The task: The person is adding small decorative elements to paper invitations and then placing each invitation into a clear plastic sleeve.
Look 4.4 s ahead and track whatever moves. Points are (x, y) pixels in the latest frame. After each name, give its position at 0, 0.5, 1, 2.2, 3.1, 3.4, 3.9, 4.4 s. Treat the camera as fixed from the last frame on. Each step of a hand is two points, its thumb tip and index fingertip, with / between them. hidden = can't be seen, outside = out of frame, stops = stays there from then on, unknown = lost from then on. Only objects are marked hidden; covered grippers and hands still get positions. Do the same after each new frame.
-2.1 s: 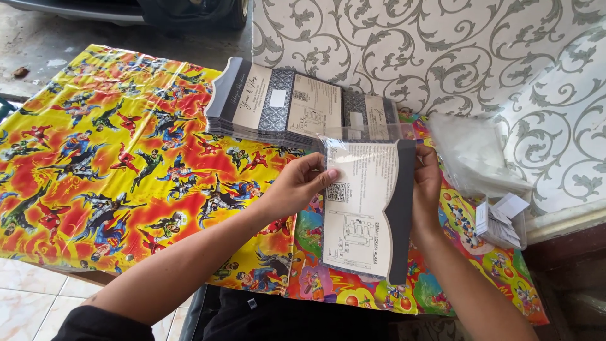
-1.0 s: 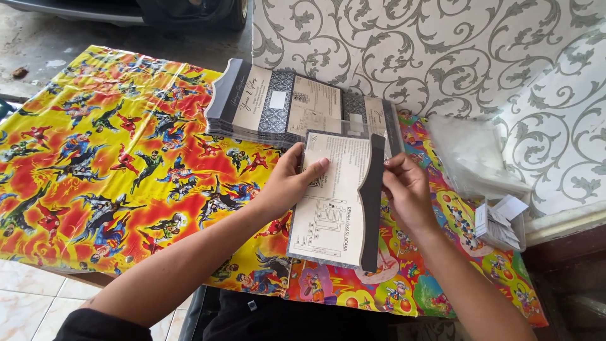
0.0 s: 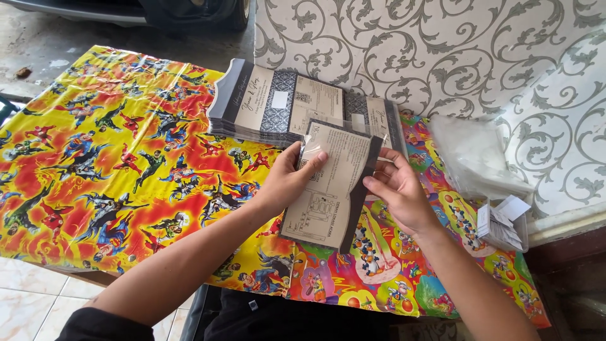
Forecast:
navy and cream invitation in clear plastic sleeve: (331, 185) (339, 177) (346, 172) (356, 171) (352, 181) (359, 176) (355, 170) (358, 166)
left hand: (335, 154)/(328, 155) (336, 168)/(332, 151) (335, 164)/(332, 156) (327, 161)/(333, 155) (320, 159)/(325, 158) (319, 159)/(324, 158) (324, 162)/(326, 152) (324, 158)/(325, 149)
right hand: (367, 183)/(376, 153) (374, 172)/(374, 160) (367, 175)/(377, 158) (380, 168)/(382, 154) (372, 174)/(365, 163) (382, 166)/(373, 158) (384, 166)/(381, 158) (391, 160)/(389, 152)

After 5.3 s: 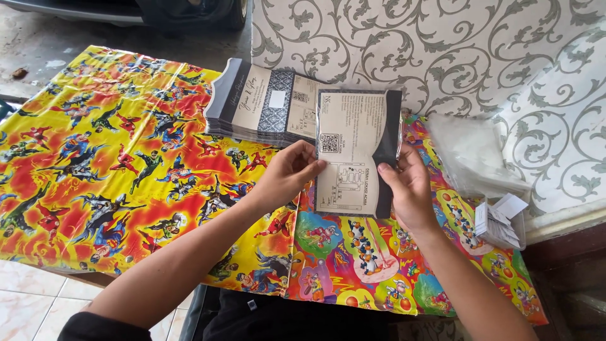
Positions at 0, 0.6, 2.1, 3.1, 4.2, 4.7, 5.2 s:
navy and cream invitation in clear plastic sleeve: (357, 152) (357, 146) (352, 153) (371, 131) (362, 122) (349, 128) (346, 129)
left hand: (323, 168)/(319, 165) (328, 163)/(324, 149) (323, 159)/(326, 159) (323, 171)/(325, 159) (326, 181)/(329, 167) (337, 184)/(318, 165) (326, 167)/(318, 154)
right hand: (383, 163)/(387, 149) (383, 161)/(384, 157) (378, 163)/(371, 159) (378, 169)/(394, 147) (401, 155)/(402, 150) (402, 155)/(396, 156) (390, 163)/(394, 147)

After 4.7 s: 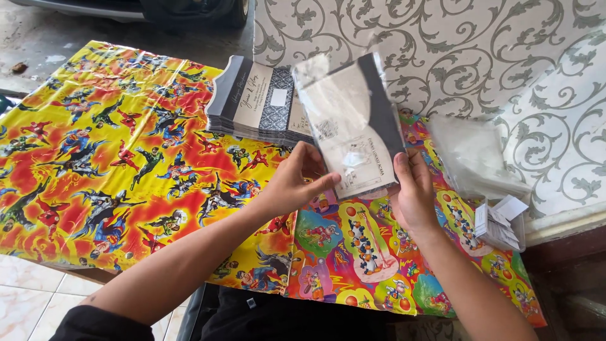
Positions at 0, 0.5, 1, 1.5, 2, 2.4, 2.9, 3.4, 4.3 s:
navy and cream invitation in clear plastic sleeve: (350, 128) (347, 128) (348, 113) (343, 131) (339, 130) (332, 134) (338, 135) (386, 120) (327, 165)
left hand: (338, 183)/(319, 164) (326, 167)/(318, 153) (331, 183)/(321, 156) (327, 170)/(317, 156) (321, 167)/(311, 153) (321, 174)/(314, 156) (338, 187)/(340, 150) (320, 150)/(297, 123) (299, 137)/(294, 131)
right hand: (403, 155)/(397, 156) (390, 163)/(395, 147) (377, 166)/(387, 155) (377, 169)/(377, 163) (372, 175)/(379, 159) (348, 189)/(343, 173) (362, 181)/(358, 175) (445, 162)/(455, 157) (394, 154)/(391, 148)

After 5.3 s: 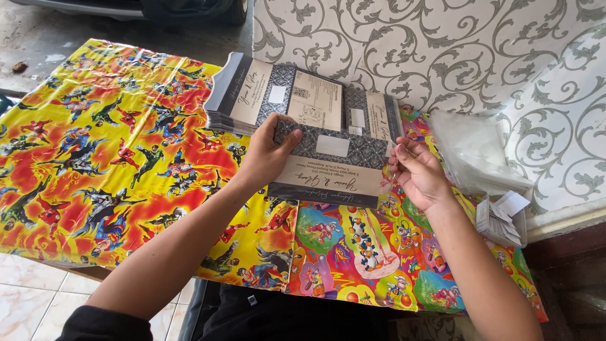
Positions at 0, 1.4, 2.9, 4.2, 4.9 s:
navy and cream invitation in clear plastic sleeve: (329, 165) (329, 164) (323, 140) (350, 244) (350, 244)
left hand: (297, 132)/(294, 127) (297, 131)/(295, 127) (285, 111)/(283, 115) (326, 187)/(322, 184) (320, 176)/(323, 168)
right hand: (398, 147)/(399, 141) (419, 133)/(397, 135) (394, 152)/(389, 144) (367, 172)/(367, 153) (367, 175)/(367, 154)

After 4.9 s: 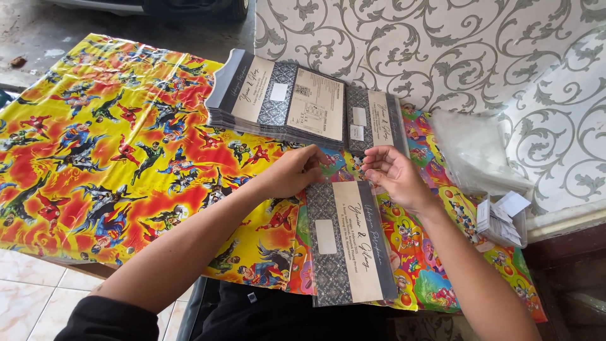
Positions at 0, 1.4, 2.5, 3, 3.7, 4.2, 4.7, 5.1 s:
navy and cream invitation in clear plastic sleeve: (350, 242) (358, 237) (359, 243) (348, 257) (347, 259) (342, 258) (350, 247) (349, 245)
small white printed tag: hidden hidden (517, 194) (413, 156) (351, 189) (343, 228) (349, 218) (351, 218)
left hand: (321, 174)/(324, 166) (332, 173)/(322, 177) (331, 174)/(322, 177) (335, 181)/(336, 184) (343, 183)/(342, 185) (340, 179)/(339, 181) (333, 172)/(335, 168) (333, 165)/(330, 161)
right hand: (368, 174)/(368, 153) (503, 201)/(502, 188) (521, 187)/(521, 188) (423, 153)/(417, 148) (359, 185)/(351, 170) (360, 188)/(348, 179) (365, 182)/(362, 161) (370, 179)/(367, 158)

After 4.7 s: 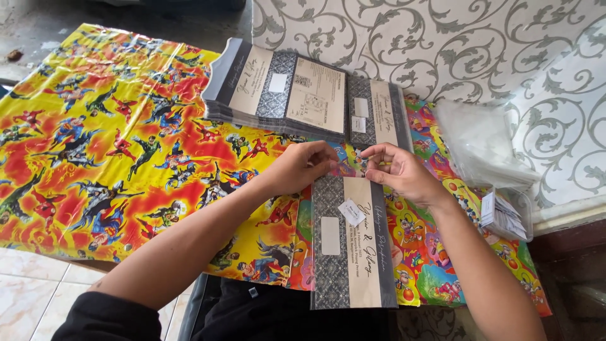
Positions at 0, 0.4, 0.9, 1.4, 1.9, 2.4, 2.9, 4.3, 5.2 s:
navy and cream invitation in clear plastic sleeve: (352, 242) (351, 239) (352, 234) (356, 227) (352, 222) (364, 220) (365, 217) (367, 217) (361, 192)
small white printed tag: (351, 212) (353, 212) (355, 207) (358, 202) (354, 207) (365, 209) (364, 205) (348, 249) (350, 232)
left hand: (334, 165)/(336, 161) (334, 158)/(331, 154) (328, 159)/(328, 150) (335, 168)/(330, 146) (333, 165)/(326, 143) (335, 169)/(330, 165) (332, 163)/(329, 166) (332, 163)/(320, 165) (321, 148)/(323, 158)
right hand: (367, 175)/(364, 153) (372, 172)/(369, 150) (376, 166)/(373, 146) (377, 171)/(378, 141) (374, 167)/(369, 161) (386, 153)/(383, 167) (387, 155)/(389, 172) (385, 153)/(403, 147) (397, 144)/(388, 161)

